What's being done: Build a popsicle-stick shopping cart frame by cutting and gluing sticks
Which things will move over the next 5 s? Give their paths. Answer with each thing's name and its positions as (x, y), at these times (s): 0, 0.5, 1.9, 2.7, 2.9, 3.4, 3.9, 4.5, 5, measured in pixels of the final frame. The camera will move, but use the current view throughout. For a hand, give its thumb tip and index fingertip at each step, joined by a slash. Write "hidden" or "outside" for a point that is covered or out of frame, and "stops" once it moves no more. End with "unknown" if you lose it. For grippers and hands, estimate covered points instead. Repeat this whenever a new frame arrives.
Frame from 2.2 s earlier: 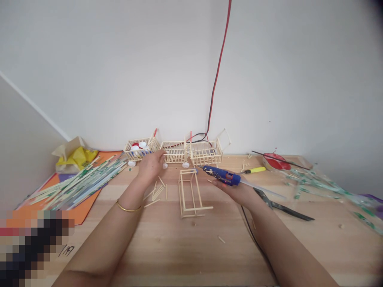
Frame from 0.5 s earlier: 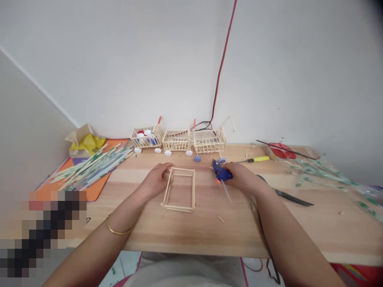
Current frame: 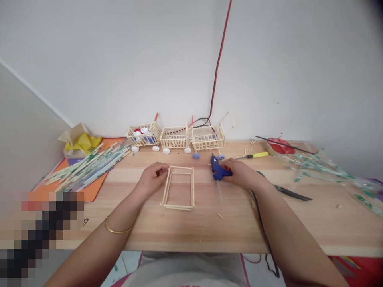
wooden stick box frame: (180, 188) (193, 187) (207, 193) (205, 178) (207, 177) (207, 177) (198, 171) (196, 170) (194, 169)
blue hot glue gun: (218, 168) (217, 168) (225, 159) stops
short wooden stick: hidden hidden (196, 165) (170, 151) (184, 175) (198, 184) (189, 173) (185, 172) (173, 158)
left hand: (169, 173)/(170, 173) (176, 171)/(176, 174) (196, 169)/(193, 167) (170, 149)/(169, 148) (186, 176)/(186, 176) (200, 185)/(200, 187) (191, 176)/(191, 176) (186, 171)/(186, 169) (172, 156)/(171, 158)
right hand: (223, 177)/(221, 172) (225, 172)/(220, 163) (203, 176)/(209, 181) (210, 163)/(215, 169) (213, 158)/(217, 163) (210, 156)/(209, 161) (213, 183)/(207, 177) (211, 186)/(201, 172) (208, 182)/(198, 169)

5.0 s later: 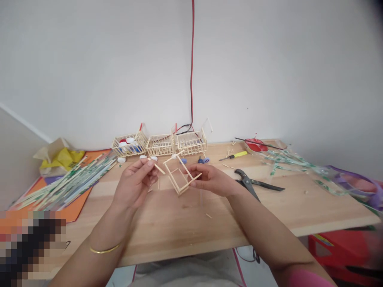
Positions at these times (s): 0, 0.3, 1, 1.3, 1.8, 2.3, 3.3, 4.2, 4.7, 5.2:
wooden stick box frame: (180, 174) (179, 176) (179, 184) stops
short wooden stick: (157, 166) (163, 166) (177, 161) (178, 161) (178, 161) (172, 164) (174, 163) (172, 164) stops
left hand: (156, 164)/(155, 166) (165, 165)/(167, 164) (170, 164)/(176, 169) (172, 166)/(174, 170) (172, 167)/(173, 171) (161, 164)/(163, 167) (162, 171)/(168, 173) (162, 173)/(166, 176) (163, 173)/(167, 176) (161, 177)/(167, 175)
right hand: (191, 185)/(182, 174) (190, 189)/(182, 178) (187, 190)/(180, 183) (188, 189)/(181, 183) (188, 189)/(182, 182) (188, 188)/(181, 181) (189, 187)/(181, 182) (182, 166)/(178, 168) stops

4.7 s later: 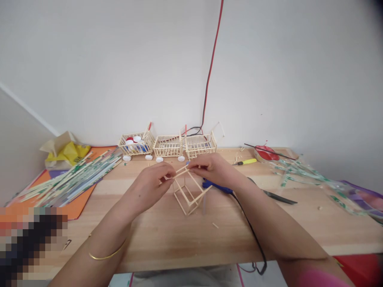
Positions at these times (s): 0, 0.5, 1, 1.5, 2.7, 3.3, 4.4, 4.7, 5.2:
wooden stick box frame: (189, 191) (188, 191) (189, 191) (190, 190) (199, 207) (197, 196) (184, 210) stops
short wooden stick: (181, 169) (181, 170) (183, 168) (241, 159) (268, 219) (230, 212) (213, 222) (212, 221) (207, 221)
left hand: (172, 177)/(176, 180) (170, 180)/(177, 179) (172, 181)/(176, 179) (173, 180)/(180, 166) (201, 214)/(193, 169) (197, 206)/(183, 169) (175, 233)/(152, 194) (146, 212)/(148, 204) (147, 198)/(146, 201)
right hand: (192, 170)/(188, 172) (193, 171)/(188, 171) (194, 170)/(194, 169) (248, 154)/(248, 159) (271, 215)/(271, 218) (246, 218)/(244, 216) (220, 215)/(219, 216) (219, 211)/(219, 214) (215, 219)/(215, 218)

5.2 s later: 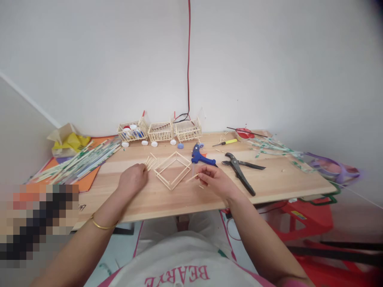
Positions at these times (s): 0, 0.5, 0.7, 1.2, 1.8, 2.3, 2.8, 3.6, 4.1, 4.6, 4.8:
wooden stick box frame: (173, 171) (173, 171) (173, 158) (176, 158) stops
black cutting pliers: (237, 166) (237, 166) (237, 166) (237, 166) (237, 166) (236, 164) (209, 174) (189, 184) (189, 185) (185, 186) (184, 187)
short wooden stick: (192, 179) (184, 170) (181, 162) (196, 165) (183, 179) (175, 178) (177, 174) (171, 183) (173, 184) hidden hidden
left hand: (145, 172)/(145, 175) (157, 170)/(159, 169) (158, 164)/(161, 165) (161, 164)/(162, 162) (186, 180)/(184, 183) (178, 174)/(179, 177) (178, 176)/(180, 179) (178, 181)/(181, 185) (179, 182)/(180, 188) (176, 186)/(178, 187) (172, 188)/(175, 188)
right hand: (198, 176)/(198, 177) (184, 169)/(185, 172) (182, 159)/(183, 161) (198, 160)/(200, 163) (219, 168)/(219, 164) (238, 174)/(242, 164) (212, 188)/(210, 172) (195, 199)/(199, 189) (192, 200)/(202, 193) (190, 202)/(198, 193) (189, 203)/(198, 194)

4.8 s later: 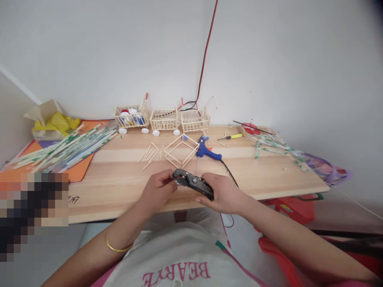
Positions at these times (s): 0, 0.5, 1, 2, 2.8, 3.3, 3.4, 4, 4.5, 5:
black cutting pliers: (193, 183) (192, 184) (198, 180) (189, 175) (171, 169) (180, 157) (184, 155) (181, 164) stops
short wooden stick: hidden hidden (179, 175) hidden hidden (149, 152) (153, 152) hidden hidden hidden
short wooden stick: hidden hidden hidden hidden (148, 158) (141, 152) (145, 152) hidden hidden hidden
left hand: (180, 183)/(182, 183) (180, 182)/(178, 187) (179, 175)/(180, 184) (176, 171)/(180, 173) (147, 164)/(146, 167) (151, 154)/(154, 153) (155, 155)/(159, 153) (166, 163)/(169, 165) (167, 164)/(166, 169) (168, 160)/(167, 167)
right hand: (196, 199)/(205, 189) (195, 197)/(204, 191) (200, 195)/(208, 187) (192, 190)/(202, 182) (175, 185)/(175, 177) (178, 173)/(181, 168) (183, 172)/(187, 166) (183, 181)/(190, 169) (183, 182)/(190, 172) (183, 176)/(191, 167)

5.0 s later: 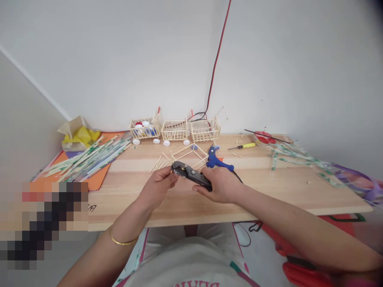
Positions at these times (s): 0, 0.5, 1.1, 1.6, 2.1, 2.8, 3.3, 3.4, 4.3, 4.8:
black cutting pliers: (192, 175) (193, 169) (195, 171) (195, 174) (199, 174) (252, 155) (250, 160) stops
short wooden stick: hidden hidden hidden hidden hidden (179, 172) (191, 166) (194, 165) (187, 162) (176, 153)
short wooden stick: hidden hidden hidden hidden hidden (169, 170) (178, 163) (179, 163) (173, 162) (163, 153)
left hand: (179, 172)/(179, 179) (180, 169)/(180, 176) (183, 173)/(183, 177) (182, 178)/(186, 172) (184, 175)/(185, 178) (180, 177)/(181, 171) (193, 169)/(191, 169) (194, 169)/(193, 168) (187, 165)/(187, 164) (176, 156)/(176, 154)
right hand: (195, 188)/(203, 179) (197, 182)/(205, 174) (201, 182)/(209, 174) (200, 186)/(207, 175) (203, 185)/(211, 180) (245, 165)/(260, 166) (225, 159)/(222, 157) (208, 164)/(204, 163) (189, 163)/(192, 167) (187, 175)/(192, 180)

